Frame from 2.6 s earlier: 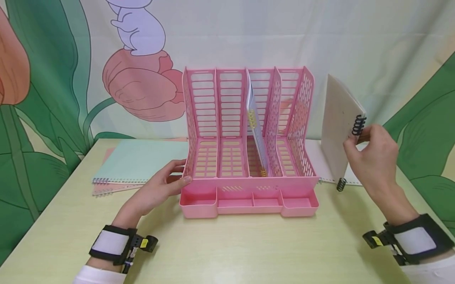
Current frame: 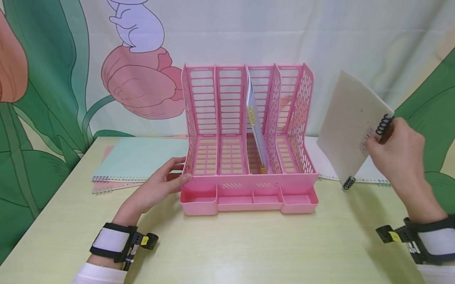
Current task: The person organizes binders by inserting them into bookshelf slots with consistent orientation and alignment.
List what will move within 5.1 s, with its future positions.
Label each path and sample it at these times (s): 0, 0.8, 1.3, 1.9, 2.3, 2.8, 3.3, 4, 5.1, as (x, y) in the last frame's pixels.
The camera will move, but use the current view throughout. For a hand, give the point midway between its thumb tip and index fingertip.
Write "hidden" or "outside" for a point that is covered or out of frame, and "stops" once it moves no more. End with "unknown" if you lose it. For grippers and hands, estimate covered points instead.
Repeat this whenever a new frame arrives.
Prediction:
off-white notebook with black rings: (352, 126) (354, 122) (356, 117) (357, 111) (356, 107) (365, 97) (374, 89) (340, 96) (295, 95)
right hand: (356, 136) (363, 133) (366, 129) (369, 122) (370, 119) (380, 109) (391, 101) (357, 109) (313, 103)

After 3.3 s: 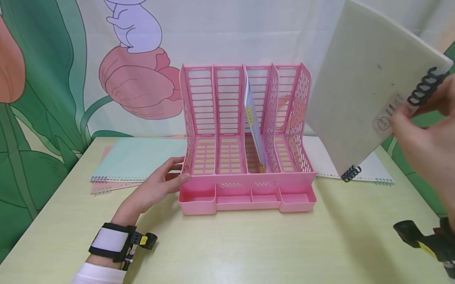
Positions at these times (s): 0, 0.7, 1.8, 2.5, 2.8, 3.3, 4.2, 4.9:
off-white notebook with black rings: (370, 88) (337, 96) (292, 95) (275, 95) (270, 95) (266, 100) (262, 109) (263, 111)
right hand: (386, 100) (353, 108) (310, 103) (286, 99) (278, 97) (273, 100) (262, 108) (259, 117)

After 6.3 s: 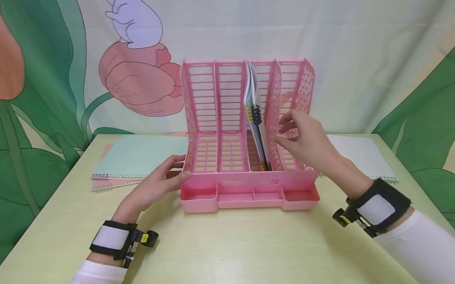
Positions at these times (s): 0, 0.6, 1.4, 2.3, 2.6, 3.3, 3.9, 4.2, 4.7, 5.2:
right hand: (266, 134) (296, 137) (308, 162) (309, 165) (307, 170) (310, 171) stops

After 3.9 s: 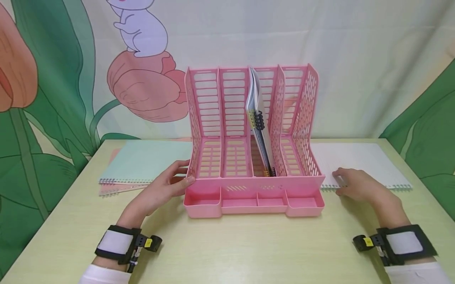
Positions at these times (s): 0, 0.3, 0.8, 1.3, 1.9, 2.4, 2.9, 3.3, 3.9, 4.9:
pale pink notebook with mint rings: (358, 162) (357, 163) (357, 163) (359, 163) (359, 159) (361, 156) (363, 154) (364, 155) (342, 139) (349, 131)
right hand: (317, 179) (316, 179) (316, 178) (318, 176) (323, 168) (327, 165) (326, 161) (325, 159) (328, 153) (334, 145)

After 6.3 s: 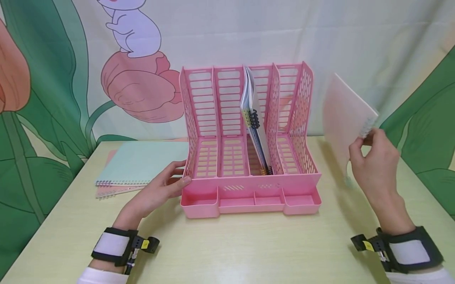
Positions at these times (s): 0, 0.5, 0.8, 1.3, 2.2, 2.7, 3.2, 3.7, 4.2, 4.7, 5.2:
pale pink notebook with mint rings: (346, 125) (348, 125) (350, 126) (353, 128) (352, 128) (352, 128) (353, 127) (352, 125) (352, 124) (352, 120) (351, 117)
right hand: (341, 137) (346, 136) (350, 135) (353, 136) (346, 141) (348, 141) (349, 141) (349, 141) (349, 140) (351, 138) (351, 134)

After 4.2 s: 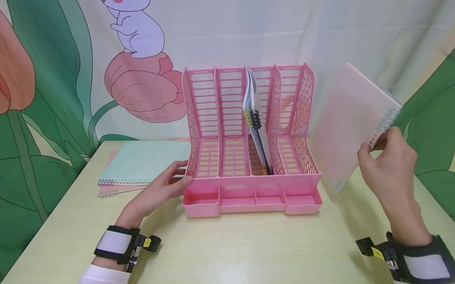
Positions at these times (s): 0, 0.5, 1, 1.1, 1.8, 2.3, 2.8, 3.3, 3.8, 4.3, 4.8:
pale pink notebook with mint rings: (353, 125) (352, 121) (352, 117) (352, 116) (356, 113) (355, 112) (365, 106) (355, 103) (348, 102) (334, 102) (318, 103)
right hand: (350, 141) (351, 139) (352, 135) (352, 134) (357, 131) (364, 129) (372, 124) (368, 124) (361, 121) (347, 117) (331, 114)

